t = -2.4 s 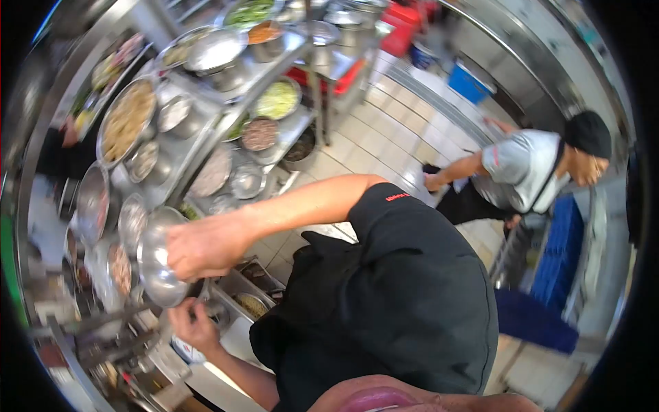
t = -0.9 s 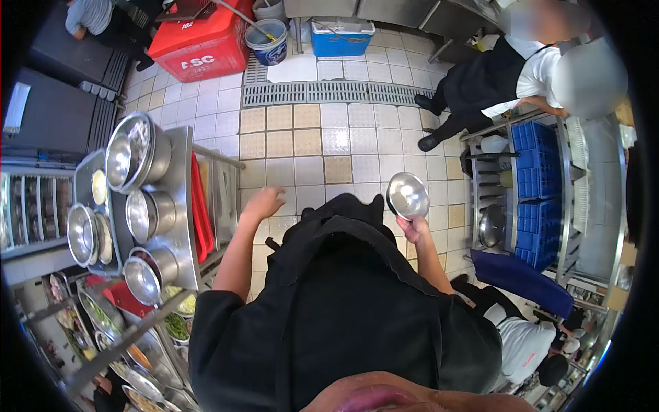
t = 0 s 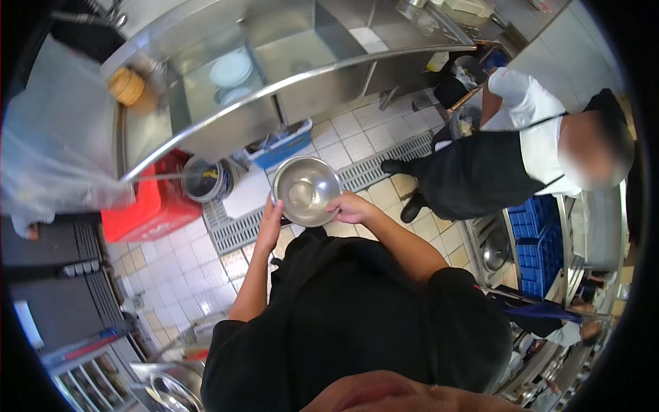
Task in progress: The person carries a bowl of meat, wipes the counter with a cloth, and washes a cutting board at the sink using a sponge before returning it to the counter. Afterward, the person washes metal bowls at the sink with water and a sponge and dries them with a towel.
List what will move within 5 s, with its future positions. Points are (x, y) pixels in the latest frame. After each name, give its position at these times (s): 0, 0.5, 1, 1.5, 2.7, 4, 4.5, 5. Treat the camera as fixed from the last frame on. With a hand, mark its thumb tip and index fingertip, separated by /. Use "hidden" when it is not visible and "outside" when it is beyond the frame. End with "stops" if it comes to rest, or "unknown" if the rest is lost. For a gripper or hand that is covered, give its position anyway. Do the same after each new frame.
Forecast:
steel mixing bowl: (307, 191) (394, 68) (401, 15) (395, 7) (362, 8) (391, 7) (415, 3) outside
steel mixing bowl: hidden (374, 68) (386, 16) (382, 10) hidden hidden (374, 13) (376, 14)
left hand: (282, 202)/(278, 190) (331, 71)/(332, 65) outside outside outside (380, 8)/(382, 12) (369, 12)/(368, 16) (388, 18)/(385, 16)
right hand: (328, 209)/(320, 200) (393, 86)/(386, 85) (403, 25)/(399, 27) (400, 14)/(397, 17) (369, 10)/(365, 12) (402, 7)/(399, 10) (424, 5)/(427, 8) outside

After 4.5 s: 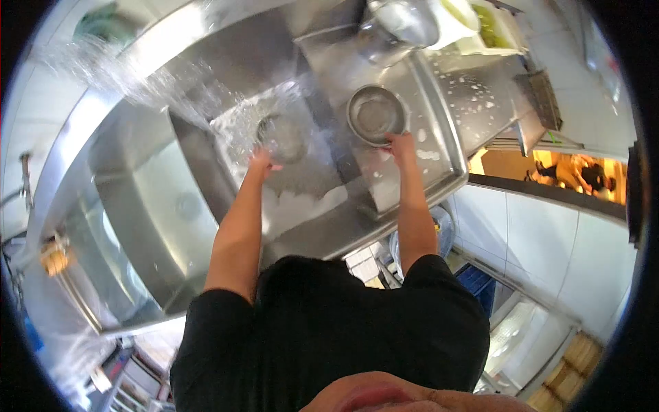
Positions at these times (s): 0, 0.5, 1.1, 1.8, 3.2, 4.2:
steel mixing bowl: (376, 114) (395, 101) stops
steel mixing bowl: (282, 138) (280, 163) (286, 168) (261, 153) (271, 162) (279, 118)
blue-gray sponge: hidden hidden (270, 164) hidden (303, 145) (375, 148)
left hand: (269, 146)/(270, 144) (294, 183)/(294, 166) (262, 197)/(257, 186) (248, 167)/(246, 150) (276, 177)/(276, 157) (278, 108)/(281, 108)
right hand: (390, 131)/(399, 126) (397, 14)/(405, 18) (273, 176)/(270, 161) (266, 177)/(257, 166) (294, 157)/(290, 149) (372, 156)/(382, 141)

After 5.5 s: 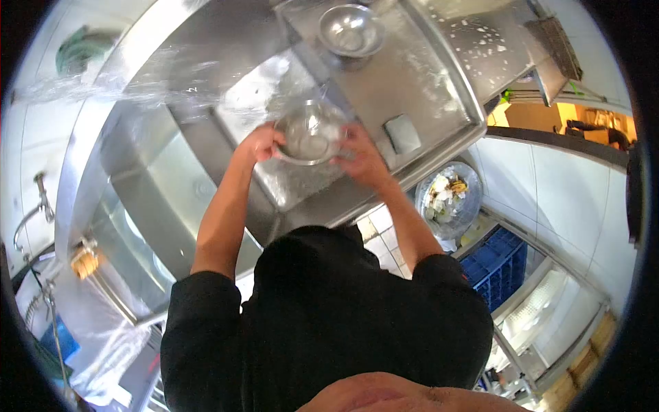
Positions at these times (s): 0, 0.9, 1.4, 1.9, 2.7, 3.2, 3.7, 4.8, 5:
steel mixing bowl: (308, 132) (269, 133) (274, 124) (273, 139) (268, 112) (276, 137) (274, 113) (290, 127) (283, 149)
steel mixing bowl: (350, 31) (350, 31) (350, 31) (350, 31) (350, 31) (350, 31) (350, 31) (308, 181) (295, 203)
blue-gray sponge: (402, 134) hidden hidden hidden (282, 101) outside hidden hidden hidden
left hand: (282, 140)/(288, 126) (245, 137)/(246, 129) (257, 126)/(258, 116) (262, 131)/(263, 124) (265, 113)/(265, 103) (269, 120)/(269, 122) (285, 134)/(286, 130) (283, 153)/(276, 145) (251, 157)/(253, 158)
right hand: (338, 162)/(339, 143) (270, 134)/(267, 129) (277, 137)/(269, 133) (282, 145)/(280, 134) (276, 110)/(292, 98) outside (279, 112)/(280, 116) (303, 161)/(292, 155) (287, 196)/(281, 187)

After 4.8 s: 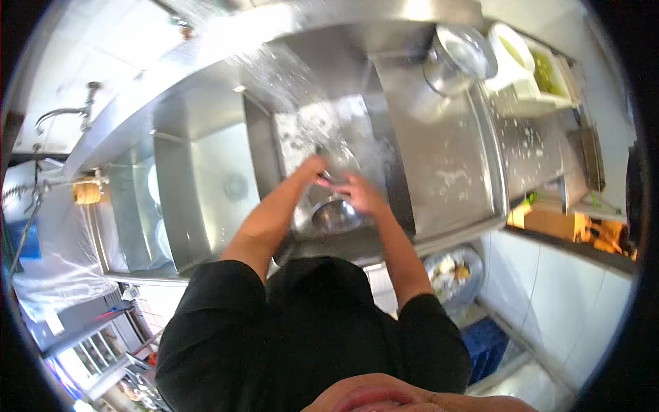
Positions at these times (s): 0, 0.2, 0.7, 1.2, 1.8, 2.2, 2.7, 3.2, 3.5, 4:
steel mixing bowl: (335, 165) (315, 189) (316, 236) (284, 262) (268, 242) (293, 344) (270, 368) (279, 394) outside outside
steel mixing bowl: (337, 216) (317, 234) (349, 253) (335, 251) (308, 273) (299, 336) (223, 392) (217, 390) (211, 400) outside
left hand: (326, 183)/(321, 173) (306, 172)/(302, 175) (183, 61)/(162, 43) (257, 213)/(260, 208) (272, 242)/(275, 234) (293, 349)/(292, 335) (264, 365)/(267, 366) (277, 393)/(280, 393) outside outside
right hand: (344, 196)/(336, 187) (322, 218)/(319, 209) (337, 260)/(337, 250) (309, 282)/(312, 272) (299, 331)/(317, 335) (281, 371)/(295, 376) (215, 391)/(216, 389) (214, 393)/(216, 390) (211, 403)/(212, 400) outside

